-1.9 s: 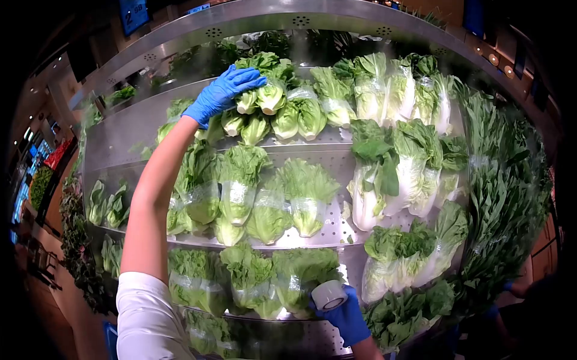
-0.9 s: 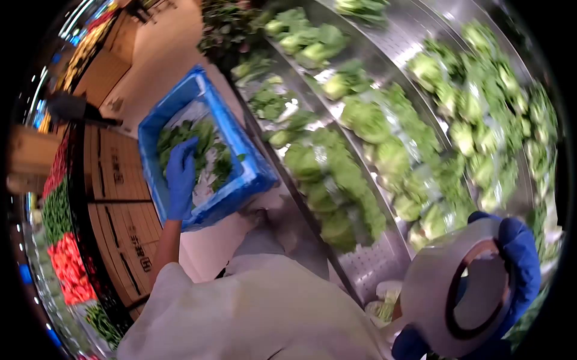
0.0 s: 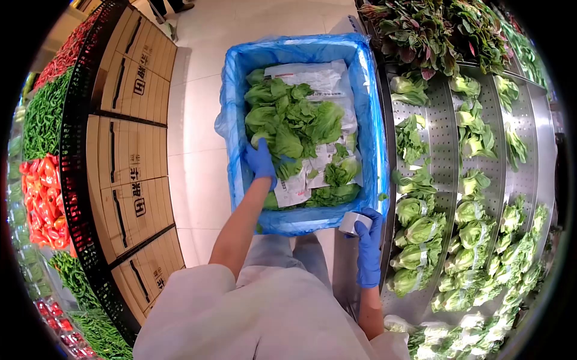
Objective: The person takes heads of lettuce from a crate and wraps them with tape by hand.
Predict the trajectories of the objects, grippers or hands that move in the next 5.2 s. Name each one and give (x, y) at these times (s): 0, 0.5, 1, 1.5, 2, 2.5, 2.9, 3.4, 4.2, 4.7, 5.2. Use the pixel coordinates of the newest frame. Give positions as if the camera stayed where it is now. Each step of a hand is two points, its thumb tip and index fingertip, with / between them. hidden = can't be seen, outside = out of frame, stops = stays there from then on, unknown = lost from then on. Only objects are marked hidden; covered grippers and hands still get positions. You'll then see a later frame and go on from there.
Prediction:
roll of clear tape: (355, 224) (355, 227) (335, 206) (396, 198) (394, 216) (391, 238) (402, 275) (422, 303) (437, 304) (434, 308) (445, 333)
head of green lettuce: (282, 144) (286, 147) (279, 155) (334, 177) (343, 212) (344, 250) (371, 273) (399, 292) (428, 283) (424, 284) (409, 290)
left hand: (263, 138)/(253, 140) (300, 151)/(274, 135) (278, 164)/(257, 140) (319, 189)/(326, 150) (368, 187)/(364, 184) (370, 229)/(366, 235) (395, 251)/(389, 252) (405, 295)/(407, 277) (432, 294)/(434, 274) (428, 295)/(431, 271) (422, 285)/(429, 262)
right hand: (358, 223)/(366, 211) (355, 225)/(361, 212) (341, 201)/(339, 187) (416, 202)/(394, 180) (412, 217)/(397, 200) (405, 243)/(397, 229) (413, 279)/(406, 267) (424, 304)/(425, 298) (431, 303)/(441, 304) (425, 309)/(436, 307) (442, 337)/(448, 333)

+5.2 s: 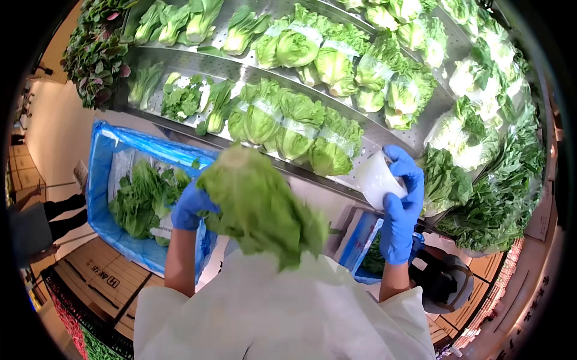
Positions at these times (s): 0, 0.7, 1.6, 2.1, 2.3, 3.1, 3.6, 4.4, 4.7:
roll of clear tape: (380, 180) (357, 174) (363, 173) (362, 192) (387, 182) (335, 230) (321, 233) (310, 220) (317, 223)
head of green lettuce: (259, 205) (320, 227) (329, 229) (308, 233) (306, 206) (274, 192) (287, 210) (277, 199) (277, 196)
left hand: (231, 201)/(238, 161) (295, 250)/(329, 196) (300, 255)/(334, 206) (277, 235)/(303, 174) (282, 202)/(292, 169) (278, 198)/(259, 158) (290, 221)/(271, 174) (272, 198)/(250, 167) (268, 195)/(257, 165)
right hand: (379, 194)/(390, 172) (346, 194)/(352, 178) (348, 204)/(360, 181) (354, 208)/(344, 176) (387, 185)/(371, 164) (362, 234)/(339, 196) (329, 257)/(326, 221) (303, 236)/(304, 212) (310, 232)/(308, 211)

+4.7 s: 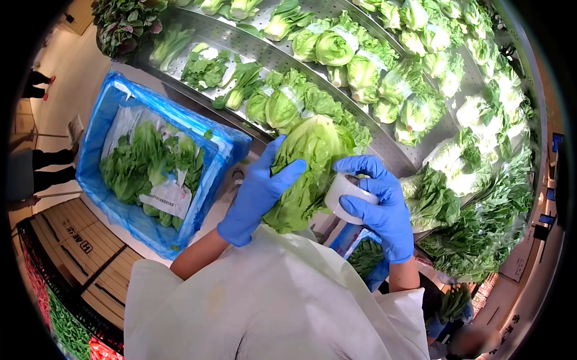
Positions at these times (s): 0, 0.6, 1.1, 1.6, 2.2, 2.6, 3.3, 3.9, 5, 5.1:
roll of clear tape: (351, 198) (339, 191) (340, 184) (333, 182) (386, 222) (370, 205) (343, 176) (351, 182) (347, 169) (351, 163)
head of green lettuce: (308, 171) (313, 182) (306, 170) (298, 168) (321, 191) (331, 225) (325, 230) (302, 207) (328, 212) (323, 213)
left hand: (302, 167)/(293, 139) (305, 173)/(300, 150) (307, 168)/(294, 139) (300, 158)/(294, 140) (313, 163)/(320, 156) (333, 193)/(341, 198) (331, 217)/(331, 202) (306, 176)/(309, 170) (335, 187)/(340, 185) (331, 188)/(334, 187)
right hand: (344, 205)/(342, 186) (325, 201)/(329, 183) (338, 190)/(344, 176) (329, 191)/(333, 185) (390, 236)/(383, 227) (362, 229)/(347, 208) (349, 177)/(333, 169) (355, 198)/(337, 191) (354, 187)/(340, 169) (356, 176)/(340, 161)

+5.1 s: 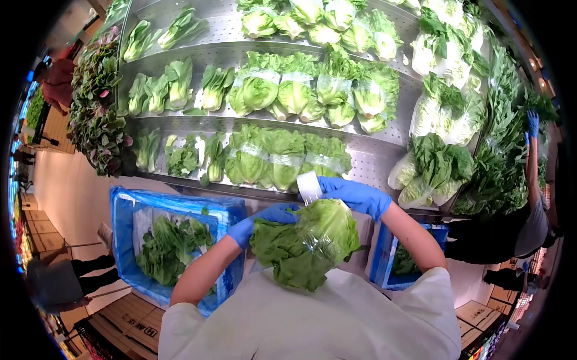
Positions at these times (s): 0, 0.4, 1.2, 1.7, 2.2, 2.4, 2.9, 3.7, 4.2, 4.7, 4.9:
roll of clear tape: (310, 188) (286, 191) (290, 192) (292, 193) (322, 205) (327, 203) (326, 207) (348, 210) (383, 236) stops
head of green lettuce: (305, 243) (301, 241) (294, 230) (308, 243) (276, 210) (287, 216) (285, 224) (290, 189) (370, 160) (359, 170) (357, 171)
left hand: (299, 220)/(308, 215) (291, 216)/(300, 210) (278, 216)/(289, 202) (300, 229)/(305, 221) (255, 210)/(268, 197) (263, 215)/(276, 201) (268, 214)/(279, 206) (264, 178)/(277, 174) (366, 167)/(386, 156) (358, 176)/(368, 183) (354, 176)/(365, 182)
right hand: (317, 199)/(303, 191) (298, 193)/(286, 195) (334, 251)/(323, 234) (308, 206)/(289, 197) (322, 220)/(317, 202) (323, 210)/(322, 199) (320, 209)/(323, 200) (347, 205)/(346, 204) (392, 231)/(387, 227) (395, 237)/(390, 234) (393, 233)/(388, 230)

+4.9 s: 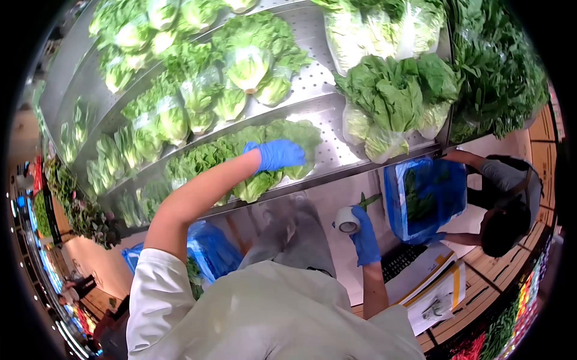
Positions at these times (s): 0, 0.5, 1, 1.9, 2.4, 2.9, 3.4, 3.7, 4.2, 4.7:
roll of clear tape: (348, 220) (263, 219) (185, 288) (180, 290) (195, 284) (191, 283) (189, 284) (185, 285) stops
head of green lettuce: (296, 147) (270, 152) stops
head of green lettuce: hidden hidden (188, 294) (166, 307) (175, 290) (178, 274) (177, 276) (170, 275) (163, 271) (168, 275)
head of green lettuce: hidden hidden (170, 298) (170, 298) (170, 298) (180, 287) (156, 315) (158, 315) (157, 300) (177, 302)
left hand: (288, 159)/(305, 158) (185, 251)/(179, 241) (180, 303)/(184, 297) (168, 305)/(165, 316) (154, 292)/(156, 287) (175, 295)/(180, 287) (159, 310)/(154, 322) (166, 311)/(151, 321) (165, 302)/(151, 301) (174, 308)/(171, 298)
right hand: (358, 213)/(352, 208) (257, 201)/(256, 206) (175, 282)/(178, 280) (173, 290)/(172, 280) (188, 285)/(189, 277) (183, 281)/(182, 268) (181, 282)/(179, 270) (175, 282)/(174, 269) (171, 283)/(168, 270) (176, 283)/(169, 267)

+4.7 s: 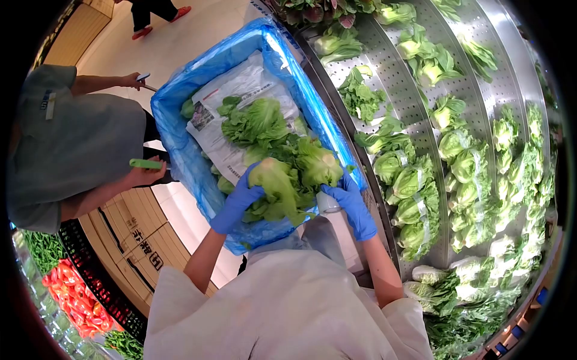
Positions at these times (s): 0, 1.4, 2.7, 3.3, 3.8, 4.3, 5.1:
roll of clear tape: (329, 202) hidden (336, 221) (317, 224) (326, 220) (325, 206) (321, 221)
head of green lettuce: (318, 164) (318, 197) (320, 185) (299, 194) (316, 186) (315, 170) (294, 179)
head of green lettuce: (275, 187) (259, 159) (250, 153) (254, 157) (239, 168) (257, 184) (228, 173)
left hand: (269, 192)/(263, 163) (300, 142)/(306, 148) (309, 205)/(321, 159) (270, 157)/(266, 136) (242, 187)/(237, 157) (260, 206)/(254, 159) (235, 193)/(221, 157)
right hand: (322, 190)/(331, 164) (332, 225)/(336, 192) (338, 203)/(332, 190) (313, 208)/(312, 199) (325, 203)/(326, 189) (320, 194)/(327, 172) (324, 203)/(322, 183)

